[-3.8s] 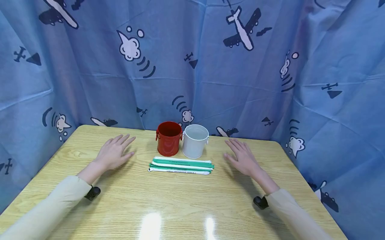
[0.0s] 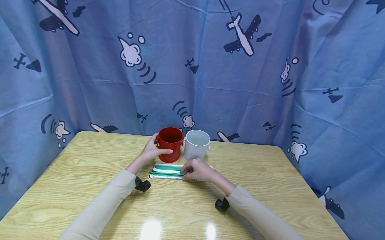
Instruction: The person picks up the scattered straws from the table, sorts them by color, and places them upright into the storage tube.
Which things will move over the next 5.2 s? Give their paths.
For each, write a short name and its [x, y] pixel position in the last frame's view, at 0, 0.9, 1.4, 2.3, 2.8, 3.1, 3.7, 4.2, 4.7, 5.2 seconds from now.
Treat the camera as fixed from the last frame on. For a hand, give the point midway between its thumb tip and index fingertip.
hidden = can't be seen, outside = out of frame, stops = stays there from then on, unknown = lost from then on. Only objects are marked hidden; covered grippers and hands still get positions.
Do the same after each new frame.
green wrapped straw: [182, 175] [182, 174] [184, 170] [183, 147] [184, 133] [182, 124] [183, 108] [177, 112] [175, 121] [171, 126]
right hand: [188, 176] [188, 176] [191, 171] [192, 151] [191, 135] [190, 127] [190, 112] [183, 116] [182, 124] [178, 130]

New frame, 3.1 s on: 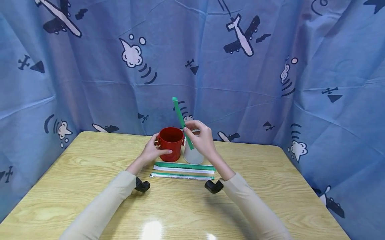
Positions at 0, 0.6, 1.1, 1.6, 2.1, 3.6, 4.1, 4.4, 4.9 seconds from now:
green wrapped straw: [183, 124] [184, 108] [177, 112] [175, 121] [172, 126] [168, 128] stops
right hand: [191, 127] [190, 112] [183, 116] [182, 124] [179, 129] [178, 146] [184, 157] [186, 164] [188, 171]

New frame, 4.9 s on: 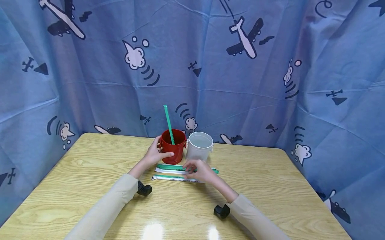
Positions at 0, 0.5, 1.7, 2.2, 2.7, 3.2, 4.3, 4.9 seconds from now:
green wrapped straw: [184, 178] [184, 178] [185, 179] [185, 179] [186, 177] [189, 174] [185, 149] [183, 128]
right hand: [190, 173] [191, 176] [191, 178] [190, 179] [192, 177] [196, 174] [192, 149] [191, 130]

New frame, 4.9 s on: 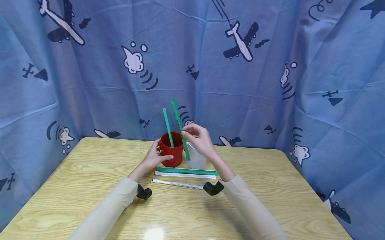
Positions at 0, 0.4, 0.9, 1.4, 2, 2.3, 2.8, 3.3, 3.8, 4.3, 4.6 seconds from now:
green wrapped straw: [182, 131] [181, 118] [173, 124] [170, 133] stops
right hand: [189, 132] [188, 121] [181, 126] [177, 136] [179, 139] [182, 143] [187, 157] [189, 167] [189, 172] stops

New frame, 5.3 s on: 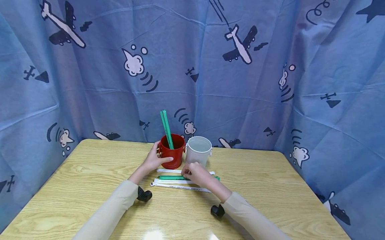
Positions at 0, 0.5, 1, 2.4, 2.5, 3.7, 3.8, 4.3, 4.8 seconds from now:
green wrapped straw: [188, 177] [188, 177] [189, 179] [183, 158] [182, 155] [183, 119] [184, 117] [179, 125] [171, 133]
right hand: [189, 175] [189, 175] [190, 176] [188, 156] [188, 151] [191, 118] [192, 116] [186, 126] [179, 135]

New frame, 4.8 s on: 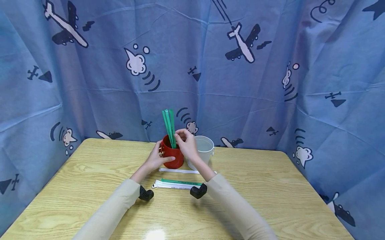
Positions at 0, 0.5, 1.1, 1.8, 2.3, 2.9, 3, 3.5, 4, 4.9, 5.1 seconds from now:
green wrapped straw: [173, 133] [164, 137] [168, 135] stops
right hand: [181, 134] [180, 136] [183, 141] [194, 156] [201, 164] [202, 177] [202, 179] stops

